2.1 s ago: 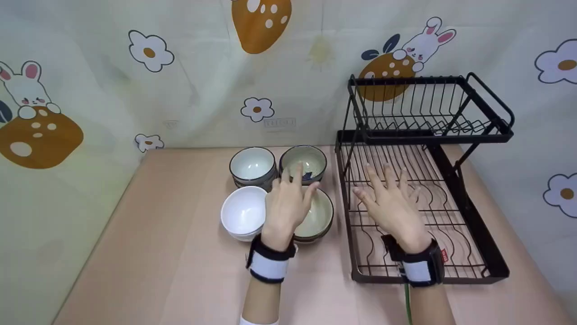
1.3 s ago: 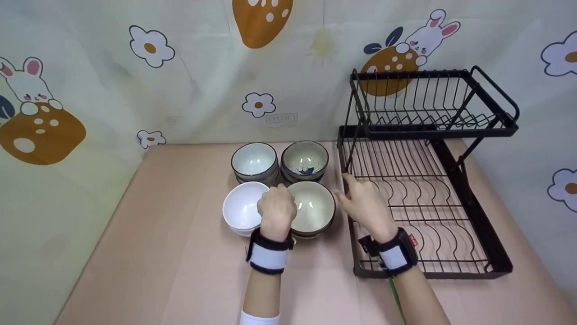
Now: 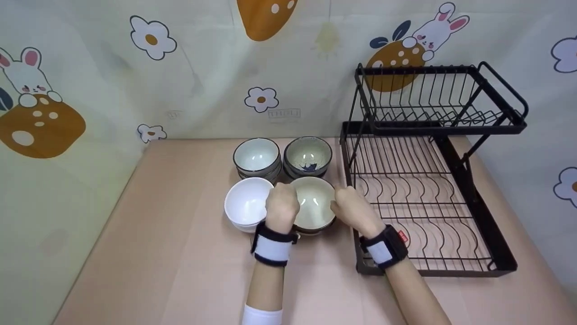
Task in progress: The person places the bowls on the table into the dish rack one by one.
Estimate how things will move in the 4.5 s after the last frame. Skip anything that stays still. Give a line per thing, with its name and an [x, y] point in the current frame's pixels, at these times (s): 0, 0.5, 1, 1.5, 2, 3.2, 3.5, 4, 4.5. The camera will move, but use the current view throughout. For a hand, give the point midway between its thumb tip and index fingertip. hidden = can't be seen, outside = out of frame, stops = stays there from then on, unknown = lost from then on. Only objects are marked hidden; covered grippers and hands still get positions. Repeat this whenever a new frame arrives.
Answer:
cream ceramic bowl: [312, 203] [316, 194] [330, 185] [351, 178] [357, 181] [388, 193] [401, 184] [403, 173] [395, 159]
left hand: [286, 200] [286, 196] [300, 186] [319, 182] [324, 180] [356, 187] [353, 207] stops
right hand: [331, 203] [337, 192] [353, 180] [375, 173] [380, 177] [400, 189] [421, 183] [424, 169] [408, 145]

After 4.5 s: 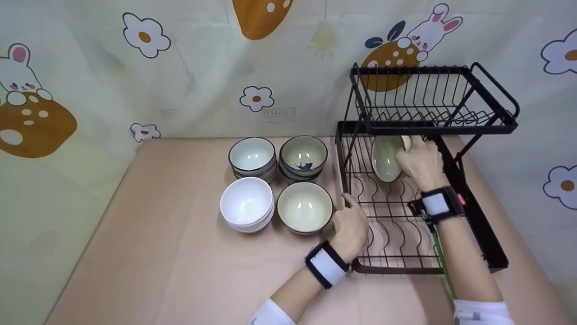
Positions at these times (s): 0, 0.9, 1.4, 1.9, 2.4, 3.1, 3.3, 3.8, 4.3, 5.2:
cream ceramic bowl: [389, 158] [367, 148] stops
cream ceramic bowl: [305, 208] [305, 208] [305, 208] [305, 208] [305, 208] [305, 208] [305, 208] [305, 208] [307, 210] [317, 212]
left hand: [348, 206] [348, 208] [349, 206] [349, 206] [347, 207] [348, 209] [348, 219] [296, 195] [284, 202] [288, 200]
right hand: [403, 145] [358, 148] [351, 149] [352, 153] [351, 153] [354, 184] [346, 189] [327, 190] [320, 198] [330, 198]

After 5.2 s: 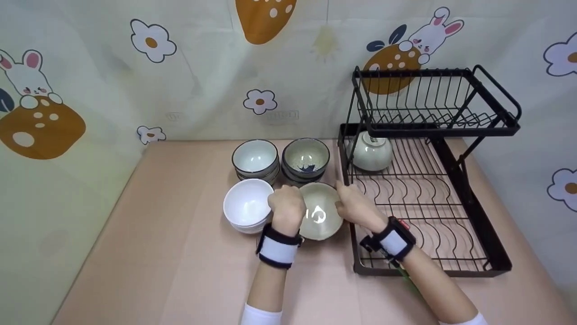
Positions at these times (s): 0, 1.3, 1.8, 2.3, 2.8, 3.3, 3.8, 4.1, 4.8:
cream ceramic bowl: [317, 211] [369, 192] [385, 194] [410, 175] [424, 165] [427, 157] [417, 151] stops
left hand: [291, 202] [337, 188] [350, 195] [347, 206] stops
right hand: [333, 199] [380, 181] [395, 178] [425, 163] [440, 157] [432, 141] [404, 146] [402, 157] [403, 156]

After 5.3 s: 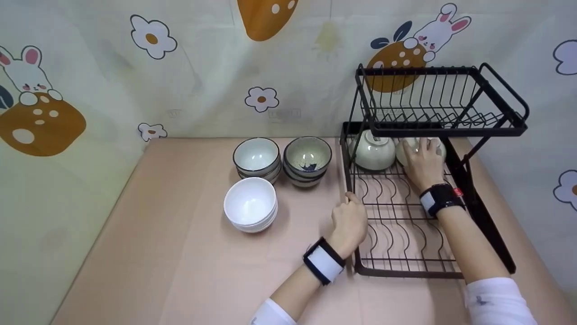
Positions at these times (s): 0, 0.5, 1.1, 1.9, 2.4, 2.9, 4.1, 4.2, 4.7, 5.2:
speckled green bowl with blue motif: [307, 156] [307, 156] [307, 156] [307, 156] [307, 155] [308, 154] [370, 171] [375, 173] [381, 175] [395, 169]
left hand: [348, 205] [349, 206] [350, 206] [319, 171] [312, 176] [309, 175] [357, 195] [360, 195] [363, 198] [354, 212]
right hand: [403, 152] [408, 159] [380, 187] [373, 196] [372, 196] [372, 194] [385, 166] [387, 166] [393, 170] [412, 159]

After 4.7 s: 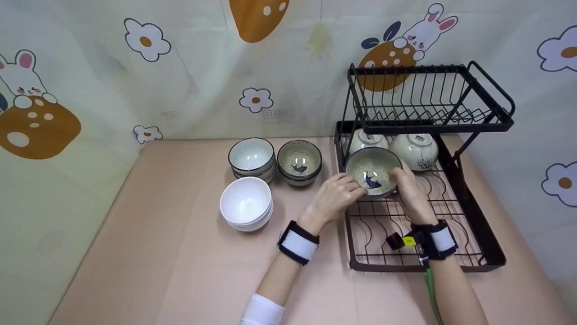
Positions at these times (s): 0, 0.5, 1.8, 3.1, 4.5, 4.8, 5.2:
speckled green bowl with blue motif: [374, 172] [387, 166] [380, 176] [365, 175] stops
speckled green bowl with blue motif: [299, 160] [299, 160] [299, 160] [299, 160] [300, 162] [301, 161] [330, 162]
left hand: [357, 195] [348, 209] [349, 222] [344, 209] [298, 178] [296, 179] [322, 185]
right hand: [386, 167] [405, 156] [387, 160] stops

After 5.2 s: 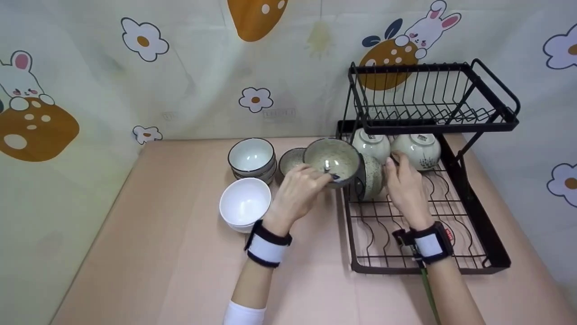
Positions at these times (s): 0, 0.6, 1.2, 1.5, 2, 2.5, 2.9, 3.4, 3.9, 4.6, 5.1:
speckled green bowl with blue motif: [331, 162] [371, 178] [381, 180] [407, 173] [418, 168] [415, 166] [402, 173] [391, 175] [385, 175] stops
left hand: [323, 186] [355, 202] [369, 205] [361, 197] [342, 219] [344, 219] [343, 217] [348, 217] [349, 218] [345, 216] [315, 177]
right hand: [387, 157] [385, 163] [391, 158] [420, 153] [437, 151] [432, 150] [409, 156] [393, 159] [386, 163] [396, 159] [395, 162]

